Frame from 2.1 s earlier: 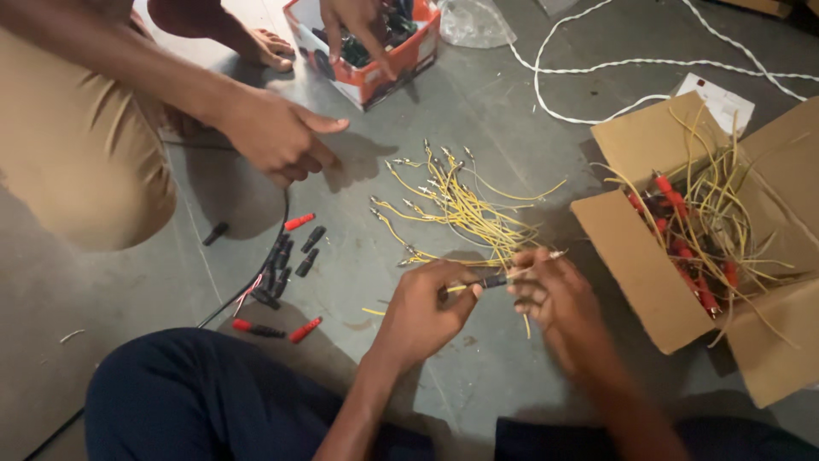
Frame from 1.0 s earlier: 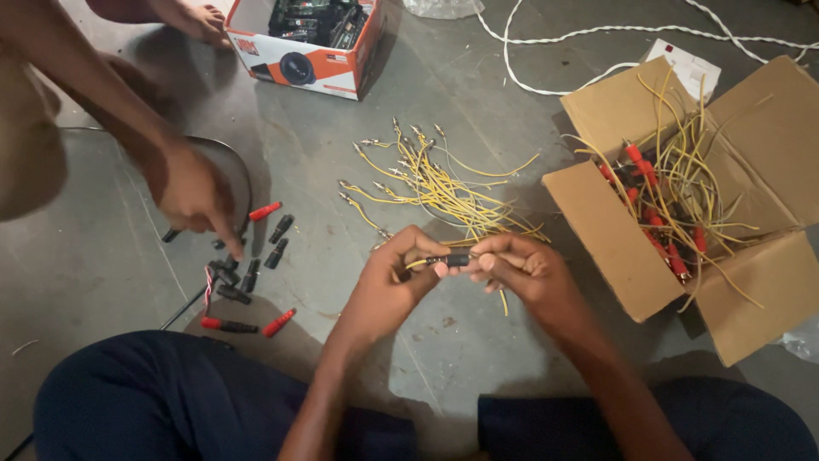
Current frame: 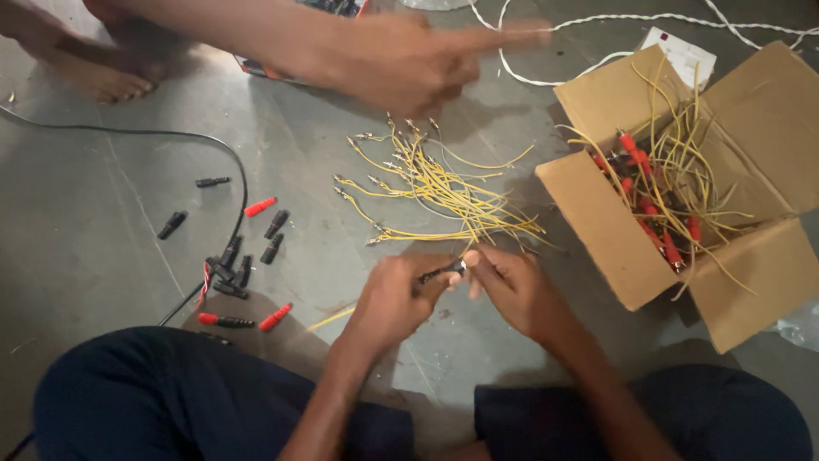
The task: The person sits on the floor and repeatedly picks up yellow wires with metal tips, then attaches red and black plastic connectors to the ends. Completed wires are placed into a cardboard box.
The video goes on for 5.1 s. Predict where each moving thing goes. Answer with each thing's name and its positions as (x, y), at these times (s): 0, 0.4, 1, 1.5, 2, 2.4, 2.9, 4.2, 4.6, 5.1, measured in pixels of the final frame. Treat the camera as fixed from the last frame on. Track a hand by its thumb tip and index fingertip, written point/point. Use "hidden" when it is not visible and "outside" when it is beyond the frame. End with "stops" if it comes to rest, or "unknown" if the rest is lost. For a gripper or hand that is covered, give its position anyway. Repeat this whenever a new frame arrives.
yellow wire with metal tip: (416, 279) (415, 282) (397, 284) (400, 280) (385, 283) (503, 225) (673, 149) hidden hidden hidden
black plastic connector sleeve: (271, 248) (271, 248) (271, 248) (271, 248) (271, 248) (271, 248) (271, 248) hidden (384, 263) (413, 275)
yellow wire with metal tip: hidden hidden hidden hidden hidden (456, 236) (442, 238) (480, 292) (498, 284) (534, 284)
left hand: (452, 280)/(452, 269) (452, 285)/(453, 269) (455, 282)/(452, 269) (456, 281)/(453, 266) (448, 285)/(447, 276) (442, 253)/(408, 196) (381, 257)/(377, 229) (299, 245)/(284, 236) (381, 250)/(384, 252) (406, 264)/(410, 264)
right hand: (467, 260)/(467, 276) (470, 276)/(467, 263) (473, 271)/(477, 275) (469, 259)/(477, 292) (462, 257)/(473, 287) (598, 197)/(581, 230) (671, 191)/(679, 186) (473, 268)/(471, 278) (595, 227)/(568, 241) (619, 258)/(589, 272)

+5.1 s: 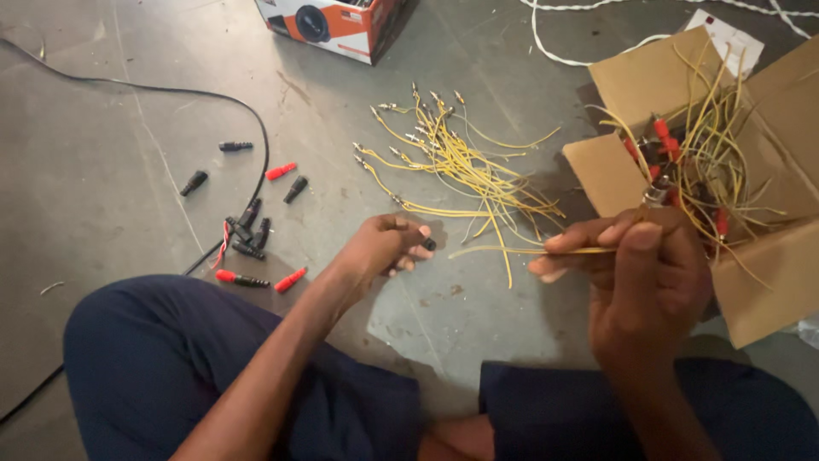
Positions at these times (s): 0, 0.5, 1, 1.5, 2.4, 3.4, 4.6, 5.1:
black plastic connector sleeve: (427, 243) (440, 260) (428, 240) (425, 236) (412, 217) (449, 225) (457, 240) (454, 231)
yellow wire with metal tip: (553, 251) (540, 252) (509, 269) (508, 269) (435, 261) (429, 221) (425, 246) (412, 232)
left hand: (421, 233)/(424, 234) (441, 249)/(439, 253) (422, 231)/(430, 236) (421, 223)/(425, 236) (406, 205)/(409, 215) (446, 235)/(443, 223) (451, 252)/(451, 239) (446, 243)/(446, 227)
right hand: (646, 225)/(612, 240) (609, 227)/(582, 238) (574, 268)/(564, 268) (571, 268)/(559, 266) (461, 309)/(464, 302) (495, 229)/(481, 226) (482, 250)/(482, 243) (491, 235)/(471, 229)

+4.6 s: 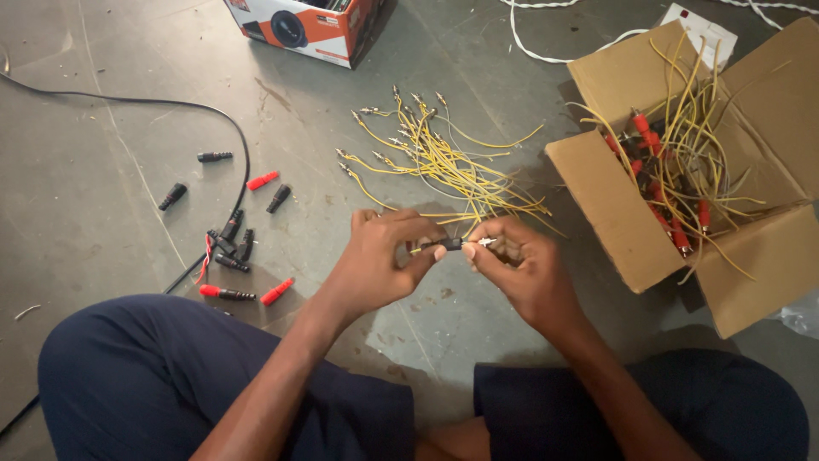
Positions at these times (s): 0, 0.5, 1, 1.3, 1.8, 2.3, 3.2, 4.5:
black plastic connector sleeve: (445, 245) (442, 236) (449, 245) (446, 251) (444, 255) (447, 263) (446, 273) (461, 267)
yellow wire with metal tip: (415, 251) (401, 237) (407, 262) (408, 257) (393, 257) (391, 274) (383, 276) (394, 275)
left hand: (441, 255)/(440, 243) (436, 246)/(435, 231) (445, 253)/(446, 251) (443, 259)/(445, 247) (444, 263)/(447, 248) (452, 272)/(457, 257) (448, 283)/(452, 266) (457, 281)/(459, 267)
right hand: (471, 253)/(471, 245) (480, 237)/(461, 231) (466, 239)/(453, 240) (471, 255)/(472, 272) (468, 262)/(468, 263) (472, 263)/(478, 289) (471, 270)/(479, 280) (482, 264)/(488, 268)

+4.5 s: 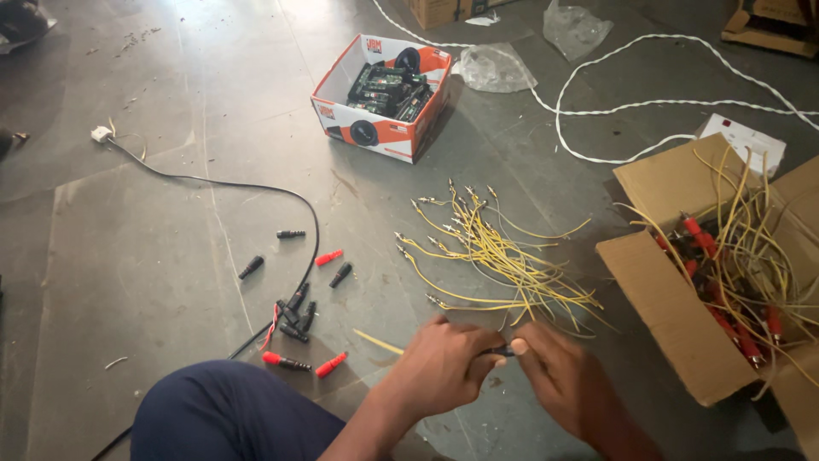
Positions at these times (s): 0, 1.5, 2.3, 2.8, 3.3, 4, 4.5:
black plastic connector sleeve: (500, 350) (798, 276) hidden hidden hidden hidden hidden
yellow wire with metal tip: (435, 352) (741, 236) hidden hidden hidden hidden hidden
yellow wire with metal tip: (486, 307) (494, 305) (484, 314) (486, 332) (479, 343) (512, 376) (523, 323)
red plastic connector sleeve: (330, 365) (330, 365) (330, 365) (330, 365) (330, 365) (386, 329) (422, 306)
left hand: (497, 364)/(499, 350) (423, 306)/(428, 298) (438, 315)/(441, 302) (467, 303)/(477, 291) (456, 297)/(465, 284) (342, 349)/(337, 341) (411, 296)/(414, 292)
right hand: (521, 349)/(527, 353) outside/(802, 305) (484, 337)/(487, 305) (486, 332)/(482, 350) (479, 348)/(477, 362) (514, 332)/(500, 344) (570, 303)/(552, 307)

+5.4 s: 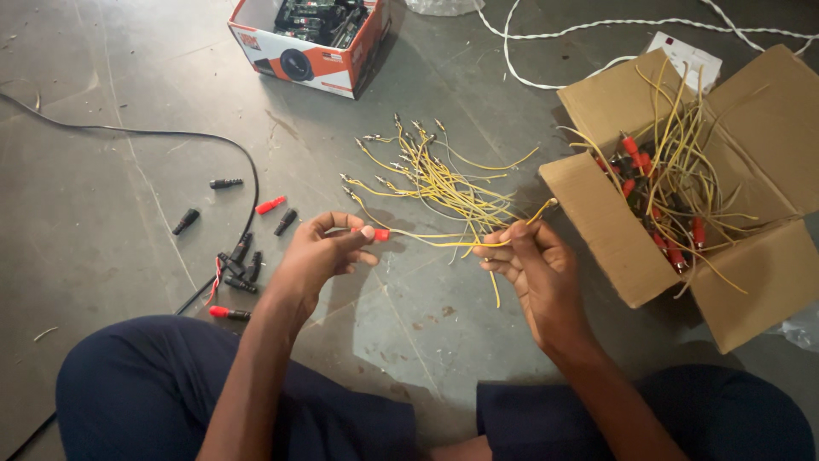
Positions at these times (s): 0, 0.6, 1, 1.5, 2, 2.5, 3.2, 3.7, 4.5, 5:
yellow wire with metal tip: (471, 243) (471, 251) (461, 257) (452, 272) (444, 259) (446, 264) (396, 272) (390, 280) (412, 294) (395, 270)
red plastic connector sleeve: (376, 234) (385, 241) (414, 291) (426, 283) (428, 261) (435, 268) (422, 269) (429, 274) (437, 291) (443, 283)
left hand: (368, 231)/(363, 231) (380, 241)/(378, 239) (415, 295)/(427, 278) (430, 289)/(440, 280) (431, 265)/(432, 260) (438, 271)/(415, 294) (436, 277)/(430, 272) (441, 285)/(441, 276) (434, 296)/(440, 292) (438, 292)/(444, 278)
right hand: (521, 228)/(504, 235) (513, 232)/(495, 241) (517, 235)/(503, 241) (475, 257)/(459, 263) (502, 241)/(464, 239) (505, 242)/(487, 246) (462, 277)/(455, 270) (461, 280)/(452, 275) (456, 296)/(454, 292) (465, 274)/(464, 308)

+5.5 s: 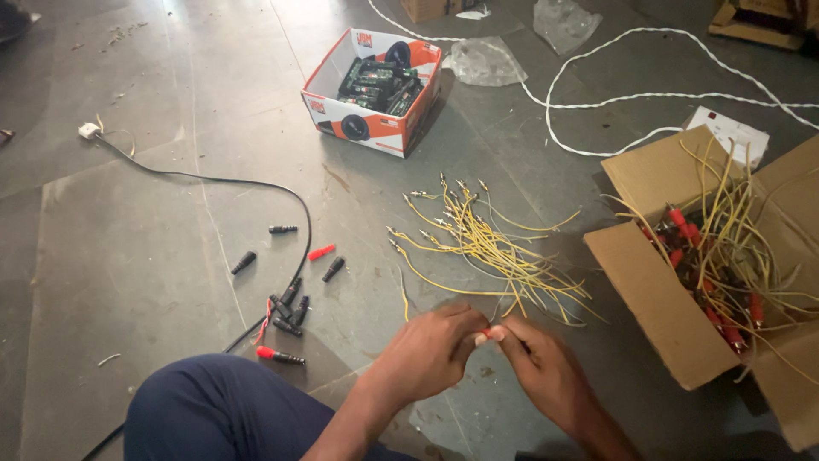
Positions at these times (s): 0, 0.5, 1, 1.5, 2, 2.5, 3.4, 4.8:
yellow wire with metal tip: (416, 327) (416, 316) (419, 319) (413, 315) (409, 313) (409, 315) (427, 307) (411, 335)
red plastic connector sleeve: (484, 333) (463, 321) (461, 317) (464, 316) (461, 316) (462, 319) (463, 311) (480, 327)
left hand: (479, 340)/(483, 333) (471, 326)/(469, 321) (474, 325)/(471, 313) (473, 318)/(485, 299) (479, 323)/(475, 306) (481, 322)/(474, 310) (469, 324)/(470, 304) (476, 336)/(480, 319)
right hand: (500, 335)/(499, 344) (491, 329)/(485, 315) (492, 329)/(487, 312) (502, 324)/(496, 309) (502, 323)/(494, 307) (496, 322)/(491, 305) (500, 321)/(494, 306) (498, 312)/(500, 350)

